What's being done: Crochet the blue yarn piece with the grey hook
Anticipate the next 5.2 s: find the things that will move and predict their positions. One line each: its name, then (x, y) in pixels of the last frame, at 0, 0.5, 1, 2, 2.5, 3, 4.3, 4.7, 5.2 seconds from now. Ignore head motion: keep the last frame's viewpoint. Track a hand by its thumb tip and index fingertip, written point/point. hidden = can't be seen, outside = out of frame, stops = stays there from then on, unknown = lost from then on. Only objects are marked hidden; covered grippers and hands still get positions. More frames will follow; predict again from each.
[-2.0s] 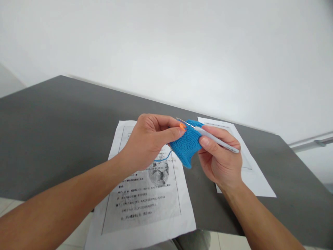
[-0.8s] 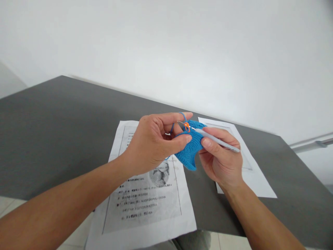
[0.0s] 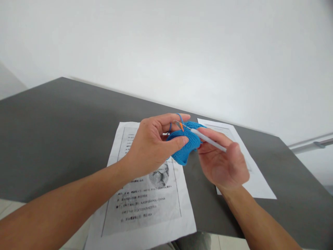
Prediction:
blue crochet piece with orange stitch marker: (184, 144) (183, 143) (182, 143) (181, 151) (183, 143) (183, 147) (177, 144) (179, 146) (182, 145)
grey crochet hook: (205, 138) (202, 135) (199, 133) (193, 146) (195, 140) (203, 140) hidden (199, 166) (199, 166)
left hand: (192, 141)/(192, 120) (189, 141)/(193, 117) (187, 139)/(193, 117) (184, 151)/(191, 151) (187, 143)/(191, 140) (188, 146)/(184, 147) (178, 142)/(179, 146) (181, 143)/(180, 146) (185, 142)/(184, 143)
right hand: (232, 141)/(204, 131) (218, 135)/(207, 126) (212, 134)/(207, 132) (191, 145)/(188, 141) (196, 141)/(195, 134) (204, 135)/(204, 129) (184, 137)/(183, 138) (185, 136)/(183, 138) (188, 137)/(189, 137)

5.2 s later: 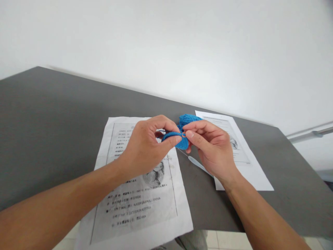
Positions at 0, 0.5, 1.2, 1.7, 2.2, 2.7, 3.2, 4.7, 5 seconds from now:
blue crochet piece with orange stitch marker: (177, 140) (178, 143) (183, 145) (183, 148) (183, 151) (183, 152) (183, 153) (186, 153) (186, 153)
left hand: (180, 137)/(179, 138) (183, 140)/(182, 140) (169, 121)/(169, 119) (183, 141)/(185, 142) (185, 145)/(185, 145) (185, 146)/(184, 146) (185, 147)/(185, 148) (185, 146)/(182, 154) (184, 147)/(179, 155)
right hand: (183, 132)/(184, 131) (182, 140)/(186, 139) (188, 138)/(192, 140) (189, 140)/(191, 138) (191, 142)/(190, 144) (189, 142)/(190, 144) (189, 143)/(190, 146) (191, 142)/(194, 144) (190, 143)/(193, 144)

